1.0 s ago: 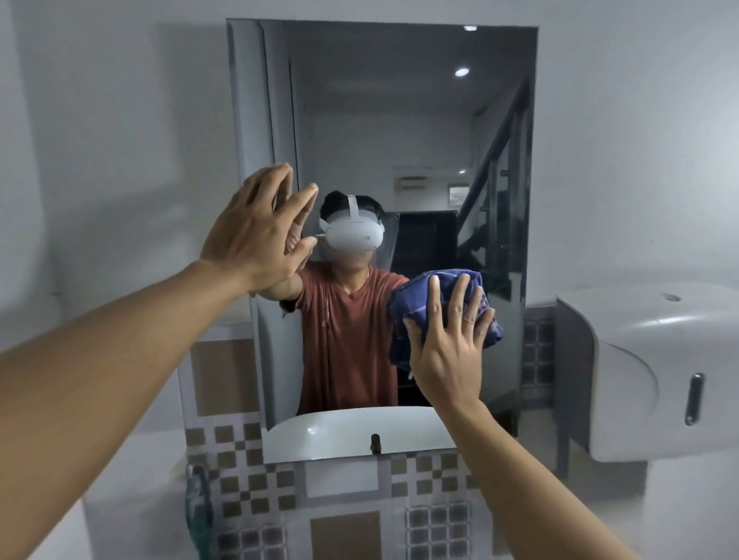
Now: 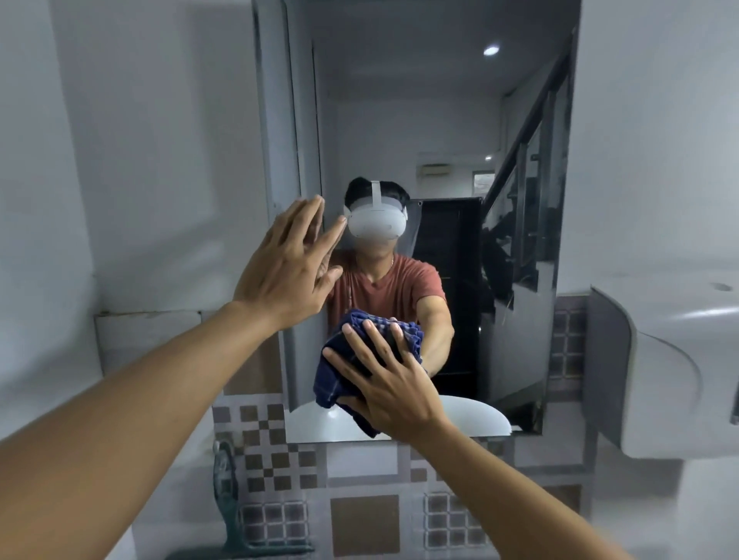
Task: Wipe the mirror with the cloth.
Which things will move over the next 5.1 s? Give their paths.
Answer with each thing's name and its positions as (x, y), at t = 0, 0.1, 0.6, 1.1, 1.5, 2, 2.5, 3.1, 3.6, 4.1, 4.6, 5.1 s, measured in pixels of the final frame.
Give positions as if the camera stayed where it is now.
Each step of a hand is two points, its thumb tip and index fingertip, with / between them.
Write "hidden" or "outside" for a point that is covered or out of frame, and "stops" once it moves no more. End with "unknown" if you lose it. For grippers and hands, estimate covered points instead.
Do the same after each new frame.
dark blue plaid cloth: (365, 360) (384, 355) (495, 316) (505, 375) (428, 369) (328, 382) (458, 416) (496, 435) (430, 434) (337, 449) (289, 509) (315, 459)
left hand: (335, 270)/(336, 215) (334, 274)/(334, 218) (335, 289)/(330, 236) (333, 289)/(331, 236) (327, 283)/(327, 231) (328, 283)/(327, 233) (330, 306)/(327, 255) (328, 306)/(327, 254) (328, 305)/(327, 254) (327, 307)/(326, 257) (319, 311)/(323, 267) (298, 431)/(312, 416)
right hand: (342, 392)/(335, 345) (359, 383)/(354, 336) (463, 329)/(489, 284) (475, 382)/(502, 341) (394, 387)/(407, 344) (323, 416)/(294, 380) (444, 451)/(435, 397) (472, 445)/(493, 406) (413, 462)/(403, 418) (335, 480)/(306, 448) (292, 502)/(273, 470) (336, 424)/(319, 403)

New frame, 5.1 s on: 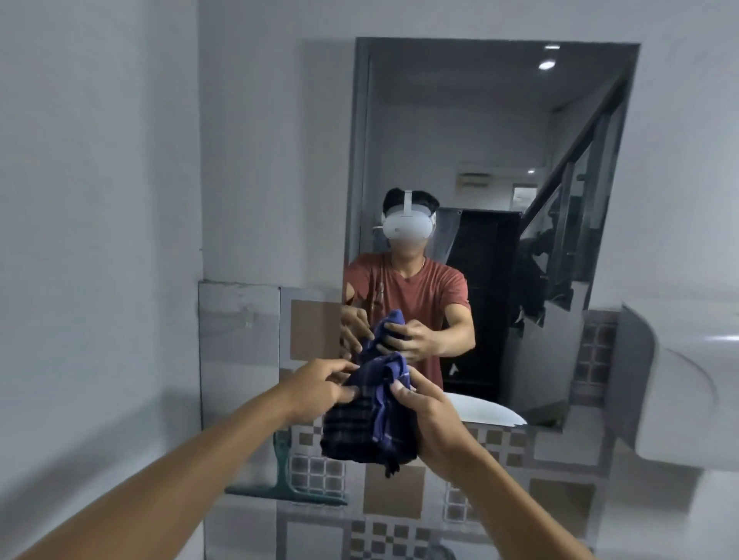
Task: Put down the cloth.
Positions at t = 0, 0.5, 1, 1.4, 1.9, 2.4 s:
dark blue plaid cloth: (369, 413) (324, 383) (267, 338) (254, 295) (247, 301) (246, 319)
left hand: (357, 390)/(368, 380) (318, 339)/(310, 340) (257, 297)/(249, 288) (232, 268)/(236, 259) (218, 269)/(234, 263) (224, 297)/(231, 289)
right hand: (390, 388)/(376, 370) (352, 354)/(358, 330) (293, 321)/(280, 295) (279, 273)/(263, 257) (270, 276)/(255, 263) (244, 301)/(241, 283)

